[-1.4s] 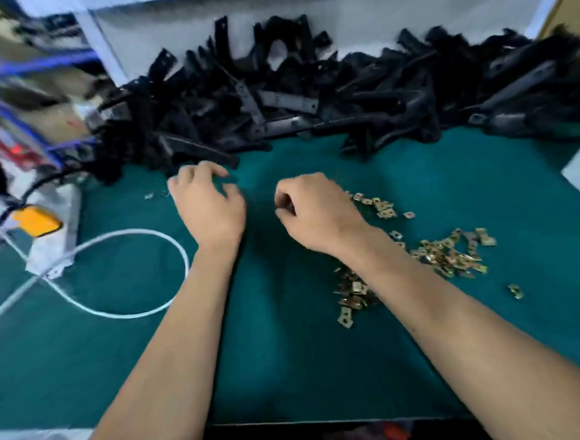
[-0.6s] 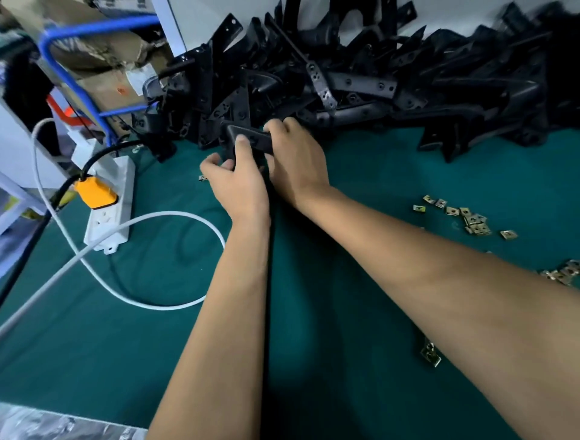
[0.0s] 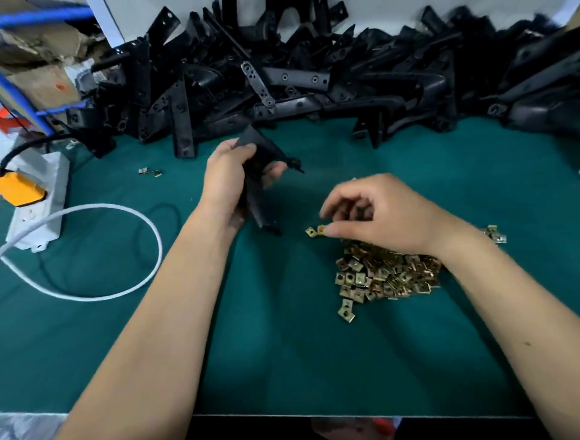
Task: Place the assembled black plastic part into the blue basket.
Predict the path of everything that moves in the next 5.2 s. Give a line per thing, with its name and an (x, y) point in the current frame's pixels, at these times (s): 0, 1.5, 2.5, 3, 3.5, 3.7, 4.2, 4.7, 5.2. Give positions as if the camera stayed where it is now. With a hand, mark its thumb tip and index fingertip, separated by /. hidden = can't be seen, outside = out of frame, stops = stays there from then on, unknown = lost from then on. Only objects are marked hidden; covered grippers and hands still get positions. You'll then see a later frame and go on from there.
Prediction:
black plastic bracket: (256, 177) (289, 226) (275, 203) (274, 201) (271, 202) (273, 202) (276, 211) (280, 217) (282, 226)
brass metal clip: (322, 230) (337, 182) (296, 153) (291, 151) (288, 150) (289, 151) (302, 159) (312, 169) (322, 181)
brass metal clip: hidden hidden hidden hidden (350, 293) (338, 262) (341, 193) (335, 193) (336, 207)
left hand: (253, 152)/(252, 148) (326, 191)/(331, 189) (294, 156)/(294, 163) (300, 172)/(295, 164) (297, 171)/(291, 163) (301, 175)/(293, 166) (310, 191)/(305, 176) (319, 205)/(314, 184) (323, 216)/(322, 191)
right hand: (320, 231)/(319, 217) (344, 188)/(339, 178) (341, 267)/(339, 251) (341, 217)/(340, 215) (338, 303)/(340, 283) (329, 263)/(344, 254) (346, 198)/(342, 178) (341, 197)/(342, 184) (338, 209)/(337, 197)

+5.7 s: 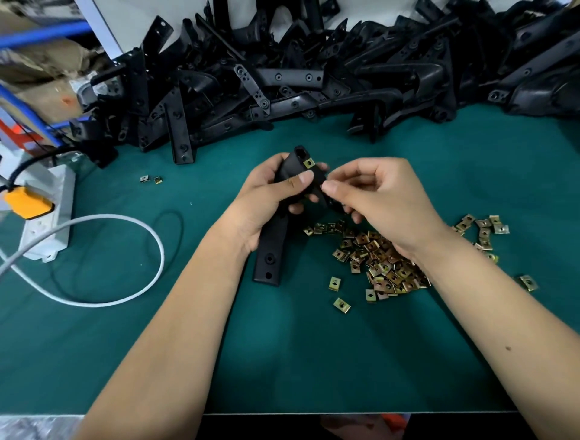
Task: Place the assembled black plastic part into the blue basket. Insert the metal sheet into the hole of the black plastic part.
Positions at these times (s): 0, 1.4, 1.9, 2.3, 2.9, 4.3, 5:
black plastic bracket: (279, 213) outside outside hidden hidden hidden hidden
black plastic bracket: hidden hidden hidden hidden hidden (300, 142) (328, 138)
left hand: (312, 178)/(310, 170) outside outside outside (443, 127)/(452, 137) (201, 159)/(209, 159) (243, 133)/(256, 129)
right hand: (326, 184)/(329, 182) outside outside outside (452, 189)/(448, 190) (303, 125)/(281, 119) (309, 232)/(305, 214)

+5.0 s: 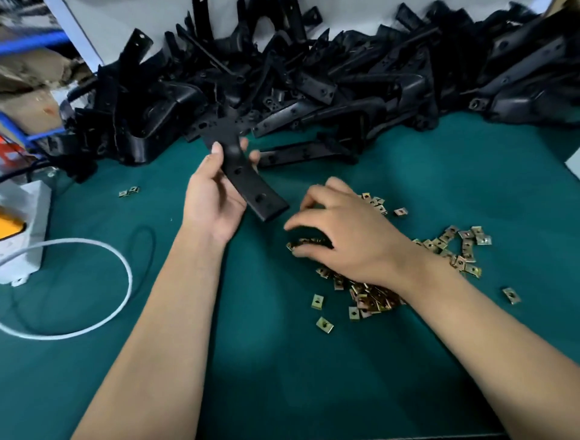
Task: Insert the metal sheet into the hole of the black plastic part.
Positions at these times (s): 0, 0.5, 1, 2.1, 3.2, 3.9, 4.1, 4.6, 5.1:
black plastic bracket: (237, 168) (258, 199) (257, 200) (270, 218) (271, 220) (274, 223) (277, 225) (260, 204) (253, 199)
brass metal clip: hidden hidden hidden (329, 178) (325, 185) (327, 190) (330, 194) (298, 166) (279, 156)
left hand: (223, 146)/(237, 142) (265, 167)/(271, 162) (260, 145)/(274, 164) (305, 196)/(305, 176) (312, 199)/(308, 180) (315, 201)/(312, 176) (318, 205)/(314, 177) (288, 174)/(280, 161) (269, 160)/(259, 165)
right hand: (292, 248)/(287, 229) (291, 250)/(290, 236) (283, 252)/(281, 226) (333, 173)/(330, 183) (332, 188)/(321, 181) (334, 189)/(329, 167) (332, 183)/(332, 167) (320, 190)/(329, 178) (306, 311)/(307, 294)

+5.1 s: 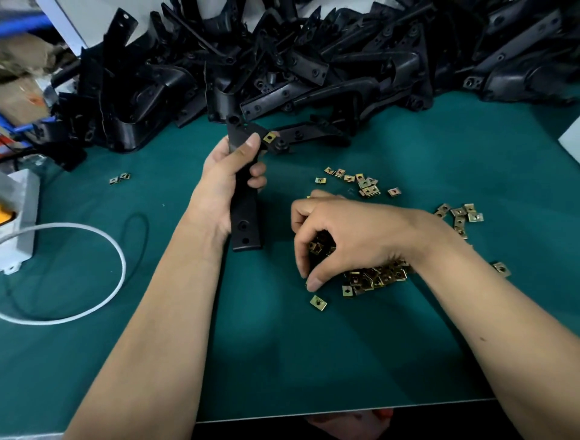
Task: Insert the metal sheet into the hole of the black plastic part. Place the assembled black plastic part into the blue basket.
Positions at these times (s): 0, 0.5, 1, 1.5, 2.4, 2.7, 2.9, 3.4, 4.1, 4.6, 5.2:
black plastic bracket: (245, 181) (255, 189) (272, 198) (287, 205) (282, 212) (285, 211) (288, 213) (285, 211) (289, 194) (571, 149) outside
brass metal clip: (270, 137) (284, 143) (307, 157) (332, 177) (330, 192) (332, 193) (336, 194) (335, 197) hidden hidden hidden
brass metal clip: (310, 281) (298, 213) (330, 161) (337, 153) (328, 160) (326, 161) (328, 163) (329, 165) (309, 141) outside hidden
left hand: (260, 141)/(250, 146) (278, 154)/(261, 151) (291, 142)/(300, 151) (313, 150)/(325, 166) (315, 165)/(322, 175) (317, 166)/(322, 175) (323, 169)/(322, 177) (313, 160)/(321, 174) (296, 141)/(306, 153) outside outside
right hand: (300, 290)/(300, 274) (296, 211)/(307, 207) (338, 162)/(321, 157) (342, 149)/(335, 147) (333, 160)/(329, 156) (331, 161)/(332, 153) (334, 162)/(336, 151) (332, 164)/(326, 173) (323, 161)/(324, 175) outside outside

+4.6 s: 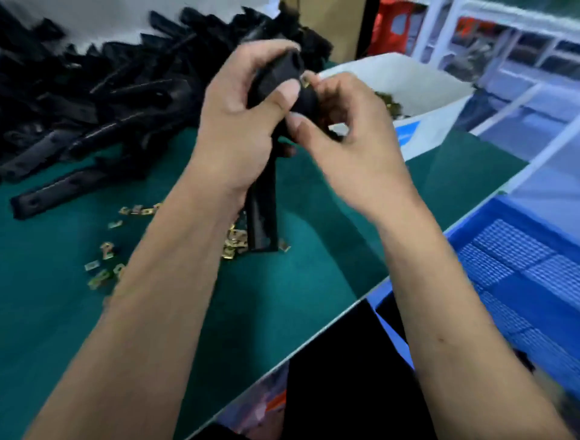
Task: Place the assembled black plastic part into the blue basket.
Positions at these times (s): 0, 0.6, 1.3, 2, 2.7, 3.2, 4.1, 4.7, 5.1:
black plastic bracket: (267, 145) (480, 292) hidden hidden hidden hidden hidden hidden hidden
black plastic bracket: (82, 181) hidden hidden (80, 186) outside (78, 192) outside outside outside
brass metal clip: hidden hidden hidden hidden hidden hidden hidden (129, 277) (103, 209)
left hand: (284, 90)/(288, 58) (507, 316)/(461, 285) (487, 140)/(501, 137) outside outside (86, 225)/(75, 211) (33, 195)/(33, 214) (34, 207)/(16, 211) (32, 201)/(37, 203)
right hand: (295, 117)/(306, 112) (485, 301)/(488, 297) (481, 188)/(481, 201) (93, 210)/(30, 182) (73, 227)/(86, 220) (125, 246)/(125, 238) (116, 207)/(111, 217) (129, 285)/(122, 275) (110, 206)/(92, 209)

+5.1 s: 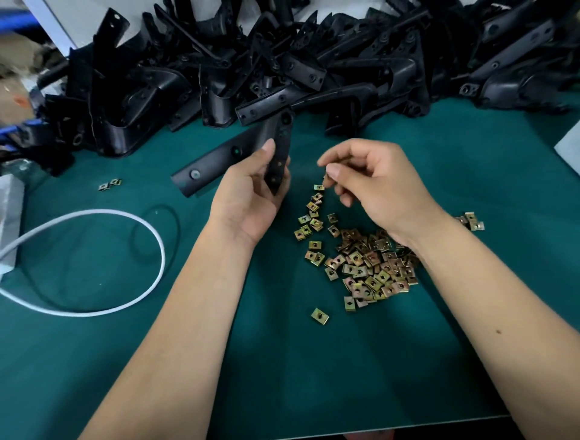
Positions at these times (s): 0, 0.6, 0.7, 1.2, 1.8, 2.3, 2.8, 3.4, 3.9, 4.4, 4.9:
black plastic bracket: (246, 148) (266, 152) (267, 154) (271, 153) (277, 153) (244, 151) (251, 151) (284, 151) (282, 152) (288, 156) (295, 154)
brass metal clip: (327, 172) (310, 168) (311, 168) (312, 168) (316, 173) (287, 160) (292, 162) (323, 177) (322, 171) (327, 184) (336, 179)
brass metal clip: hidden hidden hidden hidden hidden hidden (325, 200) (345, 147) (345, 145) (340, 152) (349, 146)
left hand: (277, 148)/(279, 151) (300, 141)/(307, 159) (304, 143)/(311, 158) (304, 144)/(310, 160) (319, 156)/(309, 158) (283, 141)/(277, 146) (287, 142)/(281, 146) (322, 155)/(320, 146) (317, 151)/(318, 147) (330, 165)/(332, 158) (337, 160)/(340, 160)
right hand: (332, 172)/(320, 170) (317, 172)/(316, 168) (317, 172)/(320, 166) (320, 172)/(330, 154) (322, 175)/(339, 150) (322, 233)/(342, 222) (324, 203)/(330, 197) (345, 150)/(365, 144) (348, 147)/(369, 144) (340, 151)/(364, 146) (358, 133)/(361, 137)

